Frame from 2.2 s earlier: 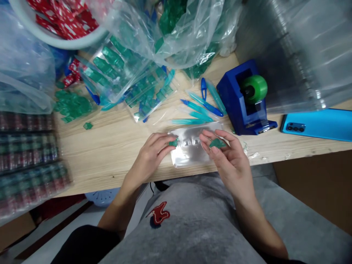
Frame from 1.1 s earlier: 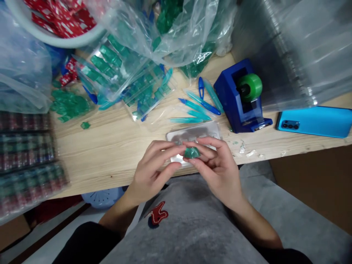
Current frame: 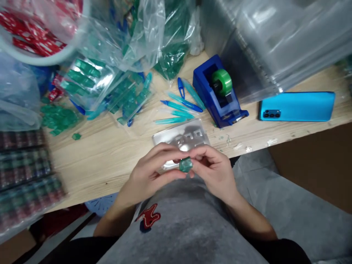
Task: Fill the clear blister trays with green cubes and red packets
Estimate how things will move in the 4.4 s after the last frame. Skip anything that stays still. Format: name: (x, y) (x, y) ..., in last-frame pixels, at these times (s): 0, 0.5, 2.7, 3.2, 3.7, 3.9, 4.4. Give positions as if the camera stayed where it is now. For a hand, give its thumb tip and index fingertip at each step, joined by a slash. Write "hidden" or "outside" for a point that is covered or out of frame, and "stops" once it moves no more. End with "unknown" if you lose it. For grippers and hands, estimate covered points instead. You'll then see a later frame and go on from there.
green cube: (186, 165) (164, 142) (172, 144) stops
handful of green cubes: hidden hidden hidden (169, 132) (171, 146) (167, 148) (179, 148)
left hand: (183, 173)/(190, 155) (164, 147)/(164, 139) outside (170, 151)/(188, 138) (162, 149)/(173, 131) (160, 147)/(170, 131) (154, 147)/(161, 139)
right hand: (184, 160)/(188, 158) (202, 142)/(199, 132) (201, 146)/(194, 140) (174, 109)/(157, 122) (174, 123)/(159, 125) (165, 136)/(155, 131) (160, 150)/(162, 144)

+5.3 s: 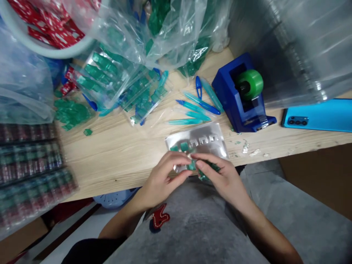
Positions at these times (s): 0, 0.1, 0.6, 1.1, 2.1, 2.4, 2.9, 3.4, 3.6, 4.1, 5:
handful of green cubes: (208, 169) (222, 165) (226, 158) (223, 157) (228, 159) (220, 157) (216, 153) (235, 165) (235, 168) (234, 180) (227, 160)
green cube: (191, 164) (190, 150) (197, 146) hidden hidden hidden hidden hidden hidden (206, 146) hidden
green cube: hidden hidden hidden hidden (206, 152) (205, 148) (206, 143) (211, 155) (211, 156) (210, 181) (205, 146)
left hand: (190, 169)/(193, 163) (190, 158)/(194, 149) (197, 149)/(201, 144) (206, 161)/(216, 151) (204, 155)/(206, 151) (201, 151)/(207, 143) (204, 144)/(206, 142) (208, 158)/(219, 148) (211, 162)/(214, 153) (225, 191)/(199, 180) (205, 141)/(205, 143)
right hand: (197, 161)/(191, 157) (210, 154)/(203, 150) (229, 149)/(217, 141) (220, 161)/(215, 140) (212, 153)/(211, 156) (210, 150)/(207, 152) (208, 148)/(203, 149) (216, 155)/(210, 152) (214, 159)/(210, 153) (208, 181)/(209, 182) (214, 154)/(211, 154)

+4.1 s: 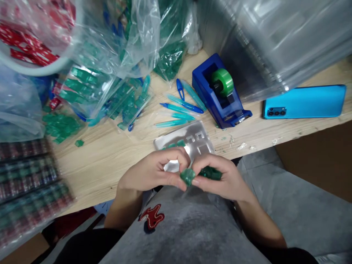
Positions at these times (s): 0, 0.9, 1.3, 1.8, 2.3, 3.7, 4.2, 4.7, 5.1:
handful of green cubes: (211, 173) (211, 155) (216, 151) (218, 146) (226, 153) (220, 146) (218, 146) (204, 142) (219, 168)
green cube: (188, 176) (190, 144) (191, 139) hidden hidden hidden hidden hidden (190, 140)
green cube: hidden hidden hidden hidden (202, 149) (202, 139) (202, 136) (197, 136) (199, 136)
left hand: (195, 184)/(179, 177) (190, 139)/(190, 141) (189, 138)/(193, 134) (195, 148)/(201, 139) (196, 152)/(206, 144) (201, 141)/(203, 133) (193, 141)/(199, 137) (185, 152)/(185, 155) (192, 169)/(203, 163)
right hand: (187, 177)/(188, 177) (199, 151)/(196, 151) (201, 145)/(199, 140) (212, 152)/(210, 128) (213, 154)/(212, 146) (208, 143)/(207, 144) (206, 139)/(200, 134) (197, 139)/(194, 133) (201, 165)/(202, 169)

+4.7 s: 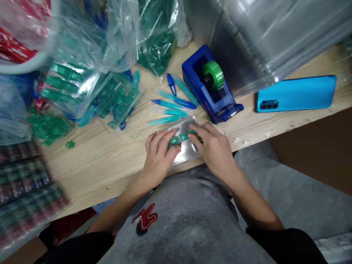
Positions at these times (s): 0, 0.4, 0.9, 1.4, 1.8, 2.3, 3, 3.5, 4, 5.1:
clear blister tray: (178, 143) (178, 143) (178, 143) (178, 143) (178, 143) (178, 144) (17, 123) (13, 45) (8, 61) (8, 61)
green cube: hidden (156, 150) (156, 150) (156, 150) (156, 150) (157, 150) (2, 147) (3, 107) (4, 83) (4, 83)
green cube: hidden (165, 145) (165, 145) (165, 145) (165, 145) (166, 145) (10, 135) (8, 65) (7, 70) (7, 70)
handful of green cubes: (198, 138) (213, 164) (219, 159) (225, 154) (230, 150) (209, 167) (241, 146) (206, 154) (175, 161) (179, 173)
green cube: hidden (175, 141) (175, 141) (175, 141) (175, 141) (175, 141) (20, 122) (6, 49) (5, 52) (5, 52)
green cube: hidden (184, 137) (184, 137) (184, 137) (184, 137) (184, 136) (26, 106) (1, 29) (4, 35) (4, 35)
green cube: (191, 133) (193, 132) (193, 132) (193, 132) (193, 132) (193, 132) (33, 85) outside outside outside
left hand: (180, 149)/(179, 152) (186, 166)/(196, 160) (172, 164)/(176, 161) (173, 166)/(173, 167) (171, 166)/(174, 168) (172, 166)/(173, 169) outside (35, 83)/(26, 78) (167, 162)/(170, 148) (162, 177)/(160, 167)
right hand: (191, 135)/(188, 129) (195, 162)/(196, 165) (194, 157)/(191, 158) (187, 160)/(183, 164) (213, 148)/(208, 149) (194, 160)/(193, 161) (223, 139)/(223, 132) (203, 153)/(195, 136) (173, 172)/(161, 139) (161, 176)/(159, 177)

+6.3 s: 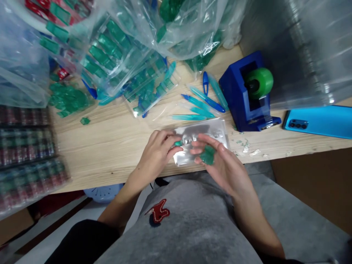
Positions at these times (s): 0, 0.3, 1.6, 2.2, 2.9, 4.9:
handful of green cubes: (207, 155) (202, 154) (219, 164) (209, 146) (196, 162) hidden
green cube: hidden hidden (187, 152) (55, 103) hidden hidden
left hand: (182, 148)/(183, 138) (190, 155)/(199, 146) (186, 155)/(193, 145) (52, 88)/(48, 92) (185, 162)/(196, 153) (116, 16)/(131, 12)
right hand: (216, 141)/(200, 137) (217, 137)/(192, 137) (200, 155)/(201, 149) (209, 151)/(210, 141) (200, 164)/(196, 156) (243, 165)/(241, 155)

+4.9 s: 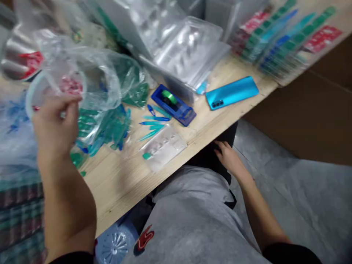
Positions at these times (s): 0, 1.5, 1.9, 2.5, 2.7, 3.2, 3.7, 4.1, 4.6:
green cube: hidden hidden (172, 144) (158, 146) (162, 138) (148, 143) (133, 148) stops
green cube: hidden hidden (165, 139) (131, 148) (116, 158) (115, 158) (126, 155) (126, 158) (127, 161)
right hand: (216, 150)/(213, 143) (235, 166)/(229, 161) (190, 153)/(185, 137) (155, 141)/(155, 141) (160, 140)/(156, 136) (150, 152)/(144, 153) (129, 158)/(115, 155) (122, 157)/(127, 156) (123, 163)/(128, 157)

